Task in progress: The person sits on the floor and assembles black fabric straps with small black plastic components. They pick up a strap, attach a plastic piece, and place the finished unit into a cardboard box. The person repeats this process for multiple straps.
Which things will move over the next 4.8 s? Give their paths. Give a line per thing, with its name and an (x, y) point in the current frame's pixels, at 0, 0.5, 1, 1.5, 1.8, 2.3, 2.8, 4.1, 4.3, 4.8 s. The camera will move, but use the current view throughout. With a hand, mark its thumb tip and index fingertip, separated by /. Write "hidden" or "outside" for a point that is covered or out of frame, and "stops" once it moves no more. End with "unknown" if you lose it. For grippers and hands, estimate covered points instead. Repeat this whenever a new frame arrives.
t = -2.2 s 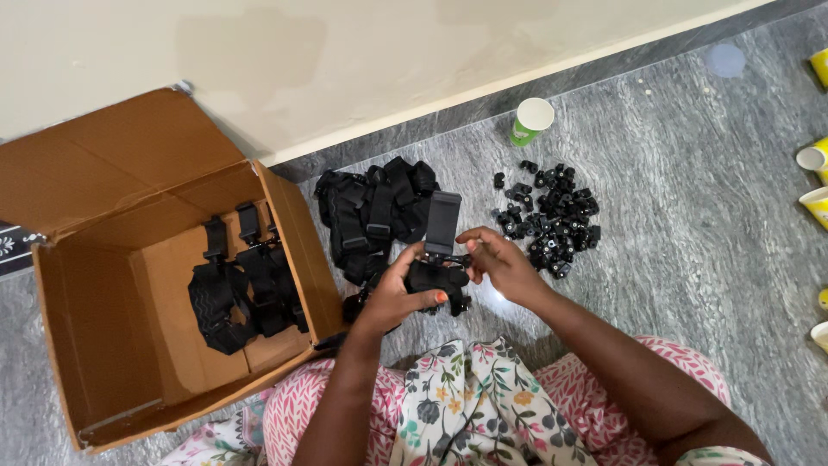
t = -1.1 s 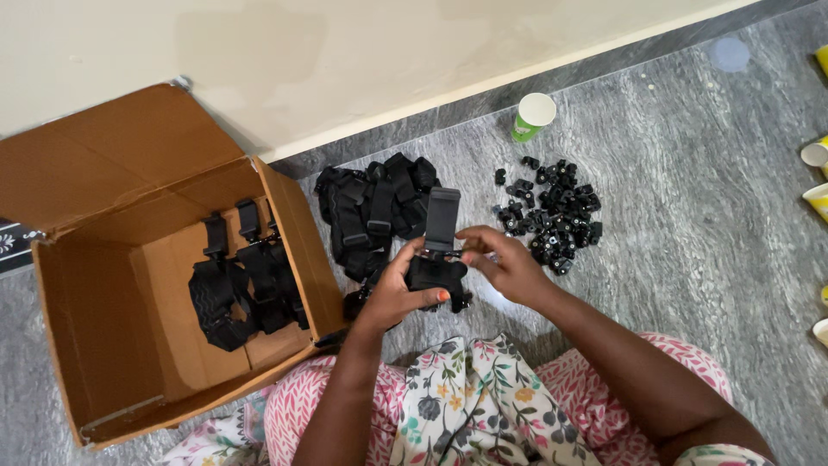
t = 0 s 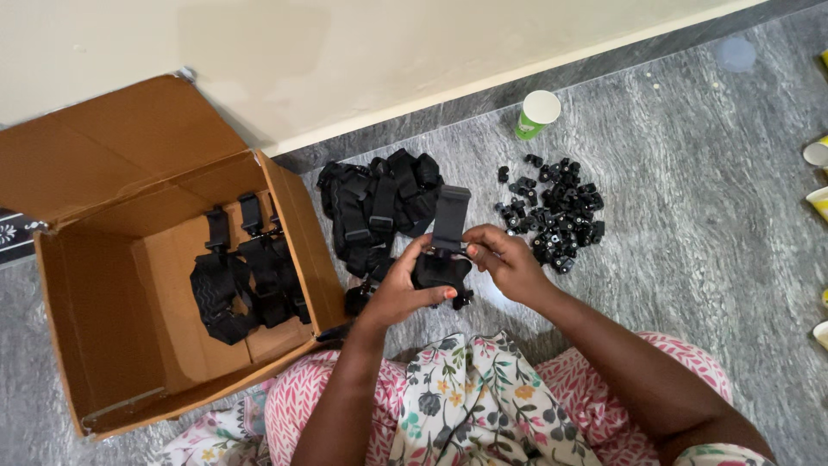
black strap with phone holder attached: (442, 263) (438, 259) (364, 254) (139, 332) (194, 306) (207, 281) (178, 300) stops
left hand: (452, 294)/(445, 237) (446, 291)/(435, 233) (383, 283)/(353, 218) (156, 333)/(123, 302) (203, 282)/(196, 272) (192, 264)/(164, 252) (389, 264)/(386, 240) (439, 272)/(427, 253) (443, 283)/(421, 256) (441, 279)/(425, 260)
right hand: (470, 251)/(465, 245) (471, 267)/(459, 229) (453, 302)/(436, 279) (386, 330)/(374, 315) (327, 363)/(321, 343) (410, 306)/(407, 293) (527, 212)/(528, 205) (490, 274)/(491, 263) (482, 303)/(466, 285) (480, 307)/(472, 294)

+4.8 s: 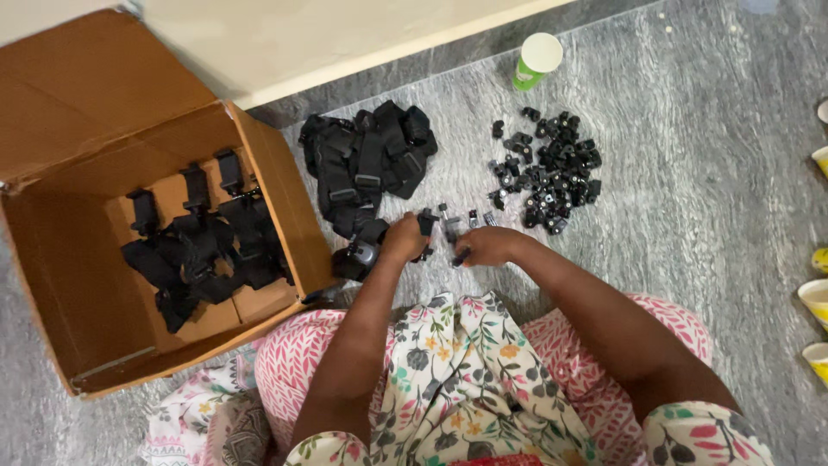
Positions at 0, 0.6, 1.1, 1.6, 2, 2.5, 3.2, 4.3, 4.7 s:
black plastic phone clamp: (424, 228) (440, 209) (442, 207) (441, 207) (441, 208) (436, 210) (436, 212) (436, 218) (440, 220)
small black plastic mount adapter: (461, 255) (448, 239) (450, 238) (449, 238) (449, 240) (453, 235) (451, 236) hidden hidden
left hand: (427, 240)/(411, 221) (444, 211)/(438, 201) (447, 210)/(438, 200) (446, 210)/(435, 201) (447, 209)/(438, 203) (440, 203)/(441, 207) (442, 205)/(439, 204) (446, 208)/(439, 211) (448, 208)/(442, 210)
right hand: (466, 268)/(458, 255) (453, 228)/(446, 212) (451, 233)/(443, 224) (451, 234)/(445, 228) (450, 232)/(445, 230) (450, 247)/(441, 240) (453, 249)/(449, 247) (439, 254)/(446, 252) (439, 256)/(450, 256)

